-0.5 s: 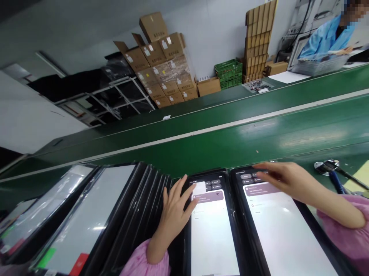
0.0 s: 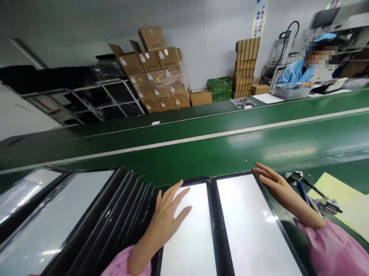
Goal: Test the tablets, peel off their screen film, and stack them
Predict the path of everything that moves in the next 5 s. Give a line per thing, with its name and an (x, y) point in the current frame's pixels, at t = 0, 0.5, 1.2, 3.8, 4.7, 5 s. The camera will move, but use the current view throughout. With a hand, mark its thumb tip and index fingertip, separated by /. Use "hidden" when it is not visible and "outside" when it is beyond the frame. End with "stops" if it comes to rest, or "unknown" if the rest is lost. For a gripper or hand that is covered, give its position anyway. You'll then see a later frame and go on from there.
black tablet: (188, 234) (188, 234) (188, 234) (187, 154) (216, 154) (216, 154)
black tablet: (254, 226) (254, 226) (254, 226) (231, 145) (253, 153) (253, 153)
left hand: (184, 204)/(189, 191) (194, 209)/(198, 196) (200, 209)/(204, 196) (173, 144)/(177, 148) (213, 182)/(208, 182) (209, 181)/(208, 180)
right hand: (258, 175)/(251, 164) (255, 183)/(249, 165) (246, 183)/(238, 173) (240, 138)/(236, 146) (270, 239)/(263, 239) outside

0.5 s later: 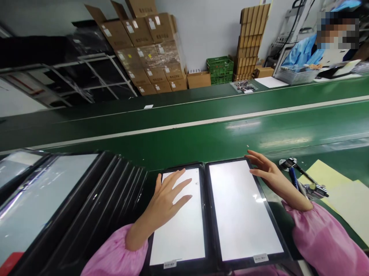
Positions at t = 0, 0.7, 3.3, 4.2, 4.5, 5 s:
black tablet: (179, 216) (179, 216) (181, 139) (211, 140) stops
black tablet: (243, 209) (243, 209) (227, 130) (249, 139) stops
left hand: (186, 192)/(191, 180) (192, 192)/(197, 181) (164, 128)/(169, 133) (206, 167)/(202, 167) (202, 166)/(202, 165) (235, 234)/(236, 222)
right hand: (248, 168)/(243, 151) (238, 168)/(232, 159) (236, 123)/(232, 132) (257, 219)/(250, 220) (237, 261)/(231, 263) (251, 228)/(236, 225)

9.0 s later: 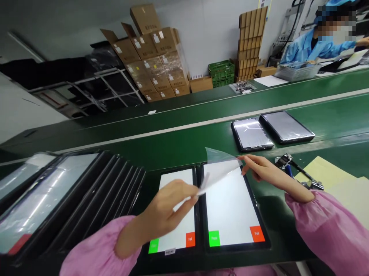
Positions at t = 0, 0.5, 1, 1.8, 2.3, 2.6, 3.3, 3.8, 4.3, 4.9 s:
clear screen film: (219, 170) (222, 223) (227, 241) (236, 275) (229, 208) (228, 202) stops
clear screen film: (175, 210) (175, 210) (175, 210) (175, 210) (176, 195) (170, 158) (156, 151) (153, 155) (155, 163) (173, 194)
left hand: (195, 201)/(204, 198) (178, 180)/(181, 185) (187, 167)/(188, 167) (150, 253)/(150, 262) (154, 190)/(157, 194) (145, 145)/(143, 150) (128, 142)/(124, 149) (126, 146)/(126, 153) (109, 176)/(108, 186) outside/(158, 243)
right hand: (239, 154)/(234, 163) (227, 254)/(226, 251) unknown

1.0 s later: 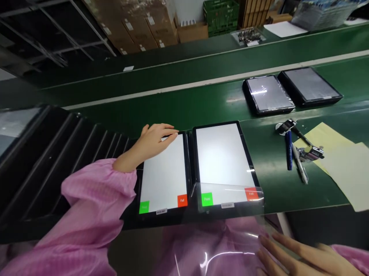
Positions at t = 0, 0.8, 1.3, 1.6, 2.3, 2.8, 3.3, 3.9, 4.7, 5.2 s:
clear screen film: (220, 202) (226, 227) (223, 173) (222, 167) stops
clear screen film: (164, 173) (164, 173) (166, 162) (154, 121) (131, 109) (125, 112) (133, 125) (163, 162) (156, 238) (135, 199)
left hand: (176, 134)/(178, 135) (141, 214)/(143, 220) (135, 156)/(139, 161) (114, 101)/(113, 109) (81, 92)/(76, 101) (74, 95)/(79, 106) (51, 135)/(57, 150) (142, 235)/(148, 206) (149, 233)/(123, 216) (89, 203)/(96, 212)

